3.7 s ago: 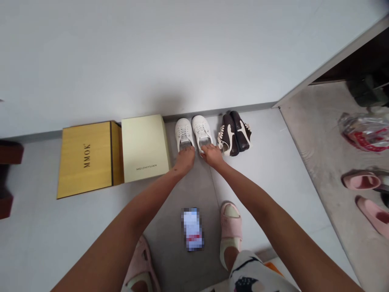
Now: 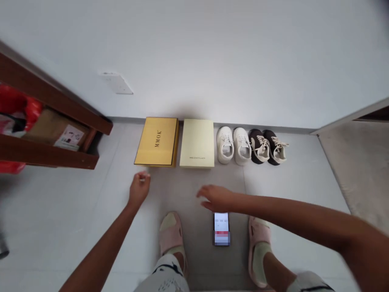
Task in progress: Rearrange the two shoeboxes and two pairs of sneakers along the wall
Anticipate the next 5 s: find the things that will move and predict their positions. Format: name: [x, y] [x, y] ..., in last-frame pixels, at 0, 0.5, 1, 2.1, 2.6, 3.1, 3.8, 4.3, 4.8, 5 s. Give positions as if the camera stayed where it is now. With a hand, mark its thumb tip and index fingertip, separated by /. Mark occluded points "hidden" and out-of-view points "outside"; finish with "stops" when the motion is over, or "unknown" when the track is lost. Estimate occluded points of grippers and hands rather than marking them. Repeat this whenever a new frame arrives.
cream shoebox: [198, 143] [198, 143] [198, 143] [197, 142] [198, 152] [196, 148] [193, 144] stops
left hand: [149, 176]/[145, 178] [139, 157]/[141, 158] [166, 176]/[149, 164] [177, 154]/[185, 153] [190, 178]/[191, 166] [180, 172]/[173, 155] [207, 169]/[214, 163] [232, 155]/[230, 155] [228, 156]/[225, 145] [256, 161]/[257, 150]
right hand: [202, 205]/[196, 199] [170, 157]/[174, 156] [160, 153]/[173, 152] [211, 155]/[208, 156] [203, 159]/[211, 153] unknown

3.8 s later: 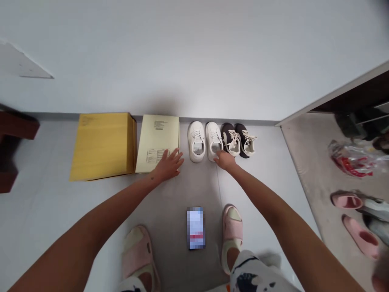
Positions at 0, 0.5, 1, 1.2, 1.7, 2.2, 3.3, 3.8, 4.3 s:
dark brown sneaker, left foot: [230, 140] [230, 140] [232, 140] [231, 139] [235, 140] [239, 141] [226, 145] stops
dark brown sneaker, right foot: [245, 140] [245, 140] [245, 140] [245, 139] [254, 140] [251, 141] [237, 144] stops
left hand: [177, 171]/[186, 163] [204, 152]/[202, 153] [200, 154]/[196, 143] [228, 156]/[229, 145] unknown
right hand: [216, 160]/[216, 156] [218, 148]/[216, 150] [228, 156]/[228, 152] [244, 153]/[243, 148] [261, 148]/[259, 155] [260, 155]/[263, 152] [118, 182]/[131, 167] [113, 163]/[123, 161] [121, 158]/[131, 159]

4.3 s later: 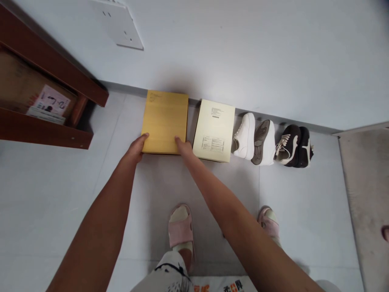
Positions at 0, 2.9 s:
left hand: [150, 135]/[150, 135] [139, 139]/[135, 141]
right hand: [176, 137]/[180, 140] [170, 144]/[176, 140]

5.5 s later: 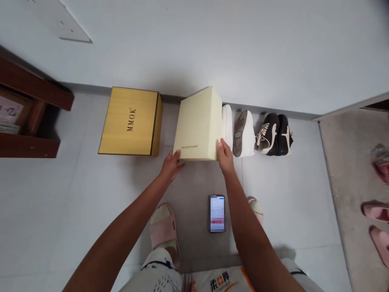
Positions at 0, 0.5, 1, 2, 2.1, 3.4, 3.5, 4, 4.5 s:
cream shoebox: [198, 126] [186, 128] [184, 126] stops
white sneaker, left foot: [227, 124] [227, 124] [227, 124] [222, 127] [222, 127] [219, 125] stops
white sneaker, right foot: [244, 134] [244, 134] [244, 134] [245, 134] [245, 134] [237, 128] stops
right hand: [219, 143]/[220, 139] [202, 145]/[201, 142] [198, 145]/[198, 141] [243, 153]/[245, 149] [243, 153]/[244, 150] [235, 149]/[234, 147] [234, 149]/[233, 146] [233, 148]/[232, 145] [239, 150]/[238, 146]

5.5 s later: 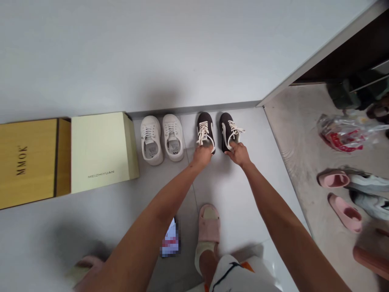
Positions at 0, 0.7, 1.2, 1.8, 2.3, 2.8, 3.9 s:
white sneaker, left foot: [151, 140] [151, 140] [151, 140] [151, 140] [151, 140] [151, 140] [159, 143]
dark brown sneaker, left foot: [205, 133] [194, 132] [196, 133] [195, 133] [196, 134] [201, 131] [203, 137]
dark brown sneaker, right foot: [230, 132] [214, 131] [214, 131] [214, 131] [215, 132] [218, 130] [219, 133]
left hand: [210, 155]/[210, 151] [199, 150]/[202, 149] [201, 150]/[203, 149] [205, 213]/[206, 201] [208, 168]/[202, 154] [202, 142]/[202, 141] [153, 167]/[150, 160]
right hand: [226, 152]/[228, 148] [213, 152]/[213, 148] [214, 151]/[213, 146] [223, 157]/[224, 153] [222, 150]/[224, 144] [224, 141]/[224, 146] [186, 163]/[187, 153]

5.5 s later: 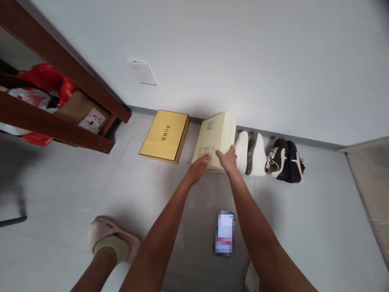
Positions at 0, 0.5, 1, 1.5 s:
yellow MMOK shoebox: [165, 135] [165, 136] [166, 126] [176, 138]
left hand: [204, 162]/[206, 155] [146, 148]/[148, 151] [168, 153]/[158, 141] [177, 170]/[187, 156]
right hand: [214, 154]/[228, 148] [197, 155]/[199, 147] [175, 167]/[178, 160] [198, 191]/[196, 187]

